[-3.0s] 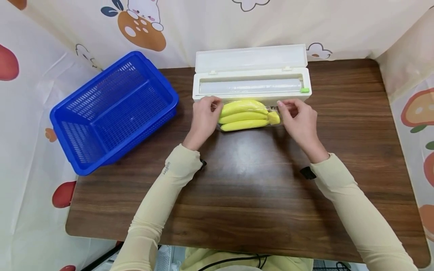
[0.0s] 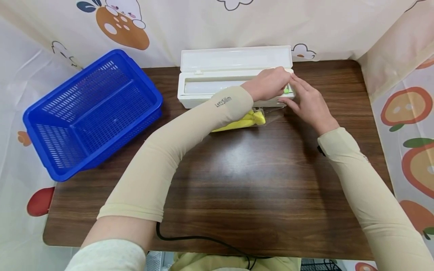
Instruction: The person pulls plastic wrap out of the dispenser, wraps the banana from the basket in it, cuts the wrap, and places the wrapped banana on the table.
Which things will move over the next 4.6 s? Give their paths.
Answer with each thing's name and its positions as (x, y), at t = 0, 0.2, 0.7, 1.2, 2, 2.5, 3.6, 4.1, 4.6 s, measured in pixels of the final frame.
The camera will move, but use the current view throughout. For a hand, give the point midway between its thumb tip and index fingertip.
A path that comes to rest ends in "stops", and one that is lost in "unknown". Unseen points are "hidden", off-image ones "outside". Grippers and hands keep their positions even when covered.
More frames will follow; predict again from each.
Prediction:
green slide cutter: (288, 90) (283, 90) (273, 91) (271, 91) (267, 92) (255, 92) hidden hidden (217, 93)
left hand: (282, 87) (279, 87) (270, 88) (273, 88) (268, 89) (254, 89) (236, 90) (231, 90) (212, 88)

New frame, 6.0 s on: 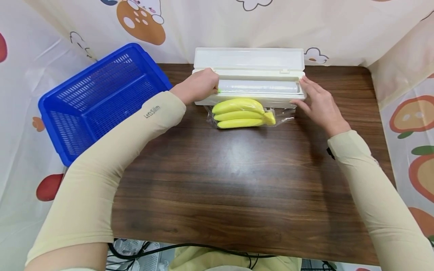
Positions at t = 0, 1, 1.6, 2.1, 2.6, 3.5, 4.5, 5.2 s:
yellow banana bunch: (241, 114) (241, 114) (241, 114) (241, 114) (241, 114) (246, 129) (249, 134) (251, 136)
green slide cutter: (218, 90) (203, 90) (196, 90) stops
clear plastic wrap sheet: (250, 113) (250, 113) (250, 113) (250, 113) (254, 113) (246, 127) (247, 133) (251, 134)
left hand: (212, 89) (195, 88) (191, 85) (233, 103) (255, 113) (227, 104) (234, 132) (227, 132)
right hand: (298, 90) (298, 90) (298, 89) (293, 92) (274, 102) (269, 137) (270, 137) (283, 131)

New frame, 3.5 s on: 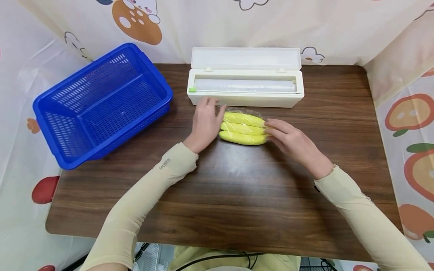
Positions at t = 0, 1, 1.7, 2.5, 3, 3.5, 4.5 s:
yellow banana bunch: (243, 129) (247, 134) (249, 135) (247, 136) (249, 140) (250, 147) (253, 150)
clear plastic wrap sheet: (244, 126) (247, 131) (251, 133) (247, 134) (249, 138) (250, 145) (254, 149)
left hand: (225, 104) (232, 132) (225, 131) (229, 126) (239, 127) (242, 132) (249, 131)
right hand: (267, 136) (268, 136) (281, 130) (277, 129) (277, 130) (275, 132) (275, 134)

